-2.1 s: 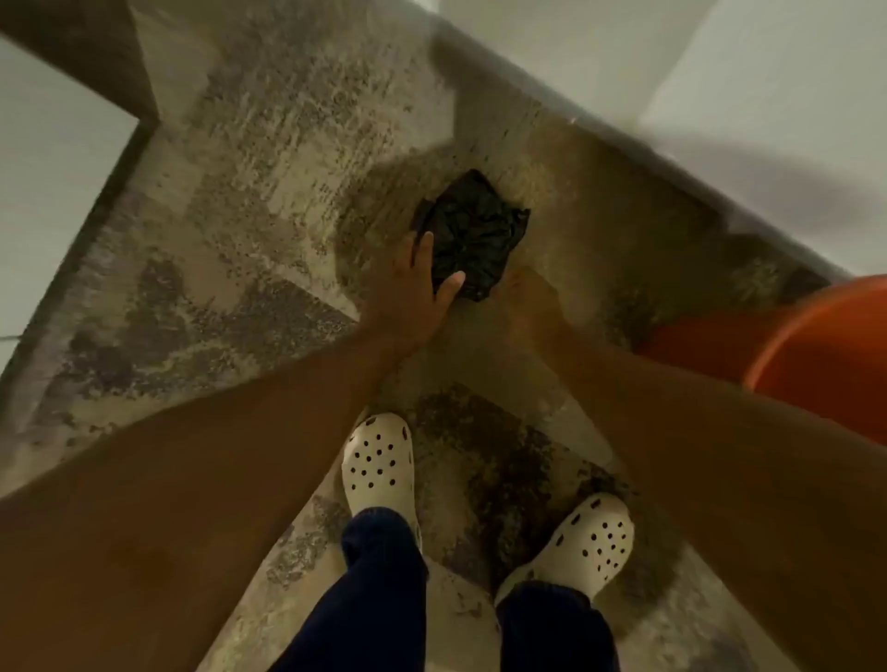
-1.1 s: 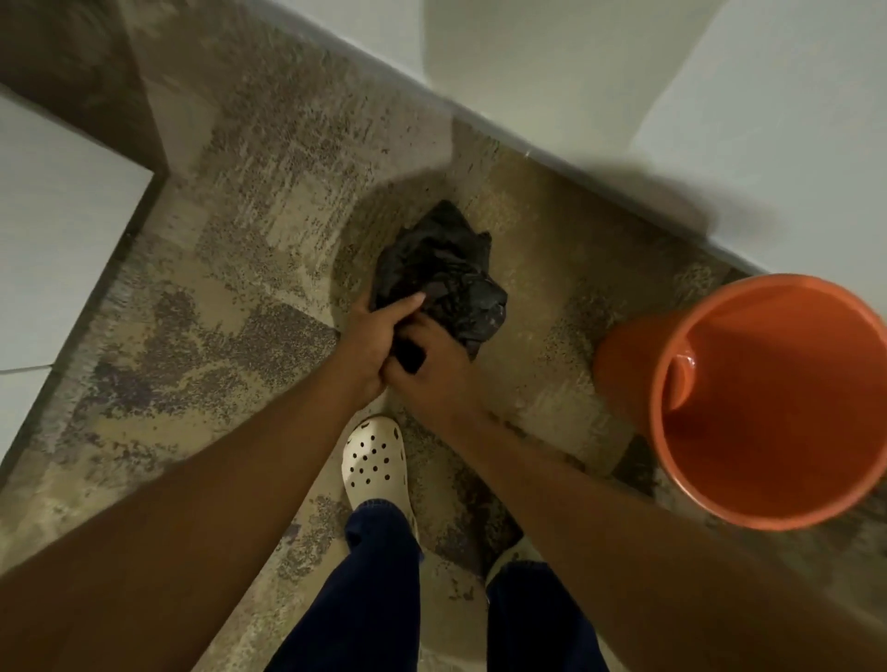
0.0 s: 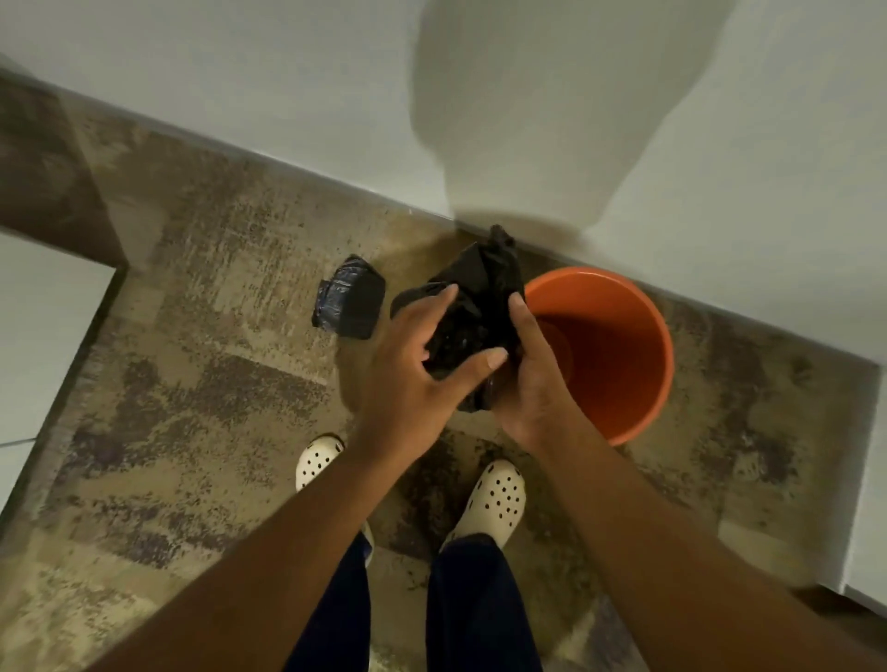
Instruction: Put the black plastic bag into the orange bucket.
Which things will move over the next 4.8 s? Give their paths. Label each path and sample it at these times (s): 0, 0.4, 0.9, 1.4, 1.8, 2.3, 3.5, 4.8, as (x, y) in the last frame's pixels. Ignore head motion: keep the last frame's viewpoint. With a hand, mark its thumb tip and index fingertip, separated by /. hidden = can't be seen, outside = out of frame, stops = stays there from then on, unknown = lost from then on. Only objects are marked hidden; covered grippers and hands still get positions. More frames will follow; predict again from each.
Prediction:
crumpled black plastic bag: (468, 312) (504, 360) (570, 362) (735, 398) (688, 398) (603, 372) (616, 356) (591, 342)
left hand: (489, 348)/(447, 290) (406, 336)/(404, 318) (388, 348)/(387, 328) (541, 353)/(528, 325) (619, 366)/(614, 370) (573, 350)/(591, 340) (507, 347)/(508, 345) (502, 287)/(499, 298)
right hand: (497, 305)/(468, 307) (573, 336)/(557, 320) (732, 361)/(706, 343) (854, 409)/(828, 386) (704, 392)/(685, 378) (627, 381)/(626, 361) (728, 443)/(729, 439) (683, 323)/(676, 331)

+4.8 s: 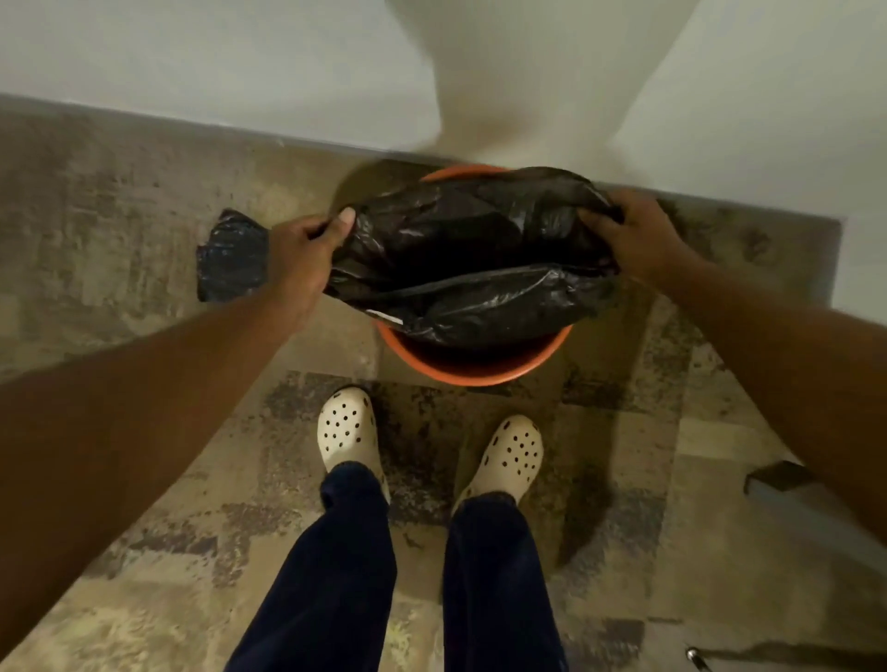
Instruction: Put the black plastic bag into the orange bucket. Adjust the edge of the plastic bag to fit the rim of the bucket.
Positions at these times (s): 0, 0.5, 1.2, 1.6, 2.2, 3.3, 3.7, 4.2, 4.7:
crumpled black plastic bag: (474, 258) (487, 234) (475, 260) (474, 264) (472, 286) (470, 273) stops
right hand: (582, 213)/(579, 224) (580, 176)/(599, 203) (573, 295)/(589, 280) (552, 337)/(571, 321) (552, 382)/(564, 366) (558, 373)/(567, 366) (519, 380)/(522, 359) (473, 397)/(476, 388) (499, 365)/(482, 364)

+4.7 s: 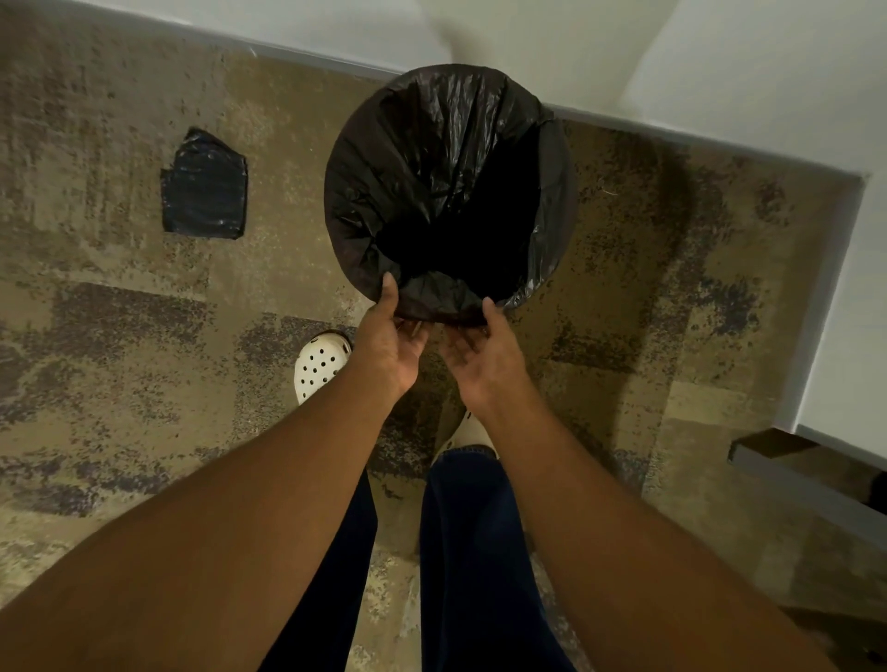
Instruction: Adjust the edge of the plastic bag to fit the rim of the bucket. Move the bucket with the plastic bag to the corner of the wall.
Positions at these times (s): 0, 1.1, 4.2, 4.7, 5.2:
left hand: (394, 273)/(412, 281) (346, 195)/(334, 134) (424, 252)/(427, 240) (428, 266)/(419, 260) (440, 290)/(431, 279)
right hand: (482, 304)/(464, 304) (550, 221)/(566, 207) (472, 244)/(462, 226) (464, 241)/(457, 234) (442, 174)/(433, 183)

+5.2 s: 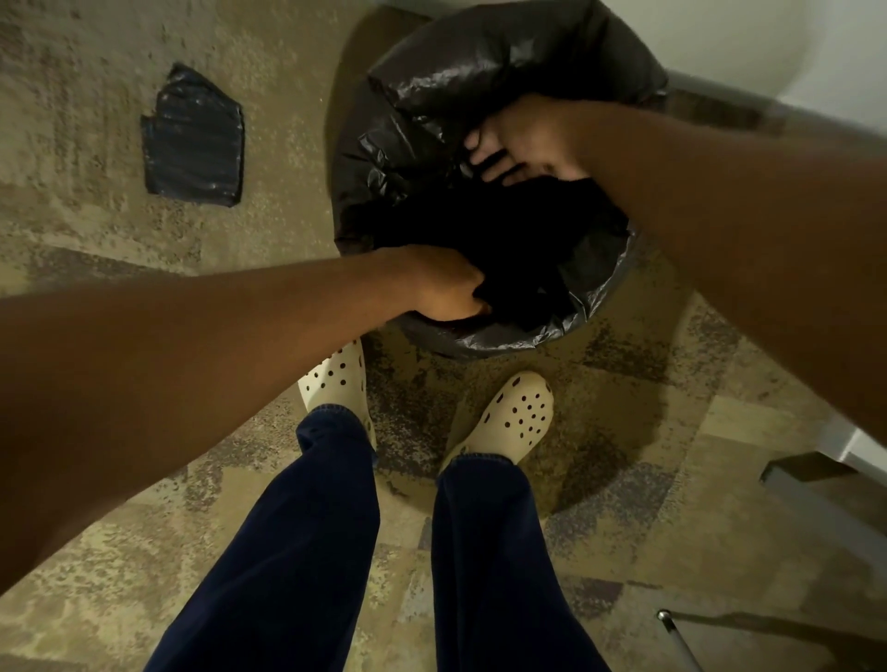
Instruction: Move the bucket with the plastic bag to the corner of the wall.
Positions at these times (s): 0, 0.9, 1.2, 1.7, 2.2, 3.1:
crumpled black plastic bag: (488, 187) (500, 199) (489, 202) (587, 220) (811, 315) outside
orange bucket: (488, 191) (488, 191) (482, 205) (561, 218) (747, 298) (886, 341)
left hand: (471, 298)/(460, 280) (384, 158)/(373, 114) (357, 186)/(346, 173) (457, 192)/(452, 166) (720, 234)/(717, 227) outside
right hand: (485, 150)/(471, 159) (626, 208)/(664, 175) (607, 254)/(622, 244) (706, 292)/(716, 283) outside outside

